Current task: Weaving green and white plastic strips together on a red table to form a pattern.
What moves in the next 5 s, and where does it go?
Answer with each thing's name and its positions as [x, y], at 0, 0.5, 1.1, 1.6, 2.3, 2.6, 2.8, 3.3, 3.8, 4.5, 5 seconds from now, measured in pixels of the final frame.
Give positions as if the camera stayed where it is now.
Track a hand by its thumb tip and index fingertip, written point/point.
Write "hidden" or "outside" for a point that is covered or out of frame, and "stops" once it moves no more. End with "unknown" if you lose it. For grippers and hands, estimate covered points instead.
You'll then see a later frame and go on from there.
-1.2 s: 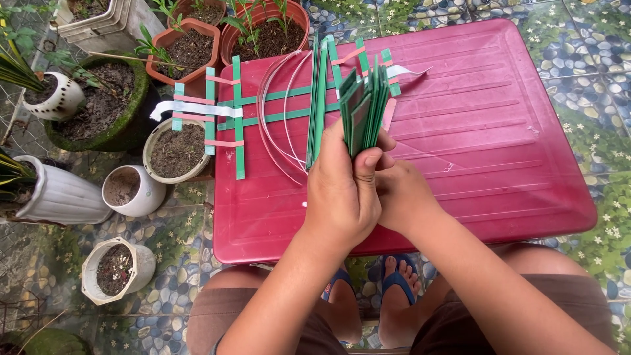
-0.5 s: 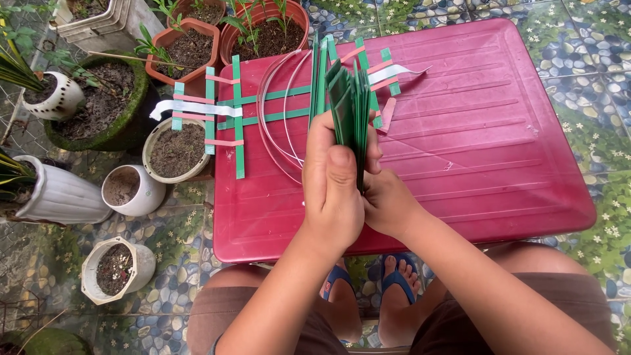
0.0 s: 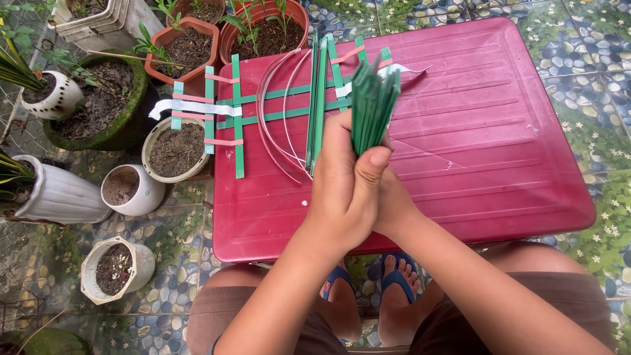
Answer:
bundle of green plastic strips: [370, 120] [348, 114] [363, 124] [349, 150] [352, 145] [361, 145] [362, 152] [360, 149] [351, 155] [391, 141] [369, 145]
left hand: [379, 150]/[379, 121] [349, 137]/[365, 111] [369, 155]/[378, 126] [365, 162]/[352, 96] [368, 146]/[369, 109] [391, 159]/[357, 70] [380, 159]/[386, 106] [380, 160]/[367, 69] [408, 158]/[428, 172] [476, 123]/[419, 180] [452, 111]/[413, 165]
right hand: [340, 190]/[347, 196] [345, 187]/[350, 195] [336, 192]/[351, 201] [340, 190]/[355, 199] [339, 196]/[347, 197] [341, 198]/[353, 187] [346, 194]/[359, 180] [335, 199]/[349, 168] [333, 202]/[348, 153] [332, 192]/[338, 190] [334, 183]/[349, 207]

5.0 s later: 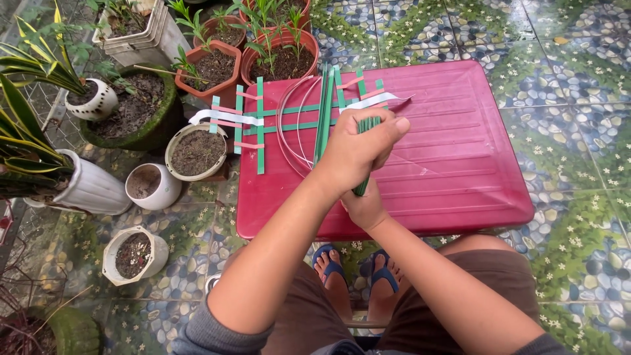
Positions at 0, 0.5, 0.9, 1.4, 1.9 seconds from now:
bundle of green plastic strips: [364, 146] [366, 136] [350, 156] [310, 236] [335, 239]
left hand: [407, 121]/[387, 151] [421, 114]/[390, 146] [391, 143]/[366, 179] [234, 264]/[314, 261] [296, 228]/[306, 265]
right hand: [337, 179]/[348, 198] [342, 168]/[351, 187] [336, 184]/[351, 199] [352, 244]/[367, 258] [359, 239]/[368, 251]

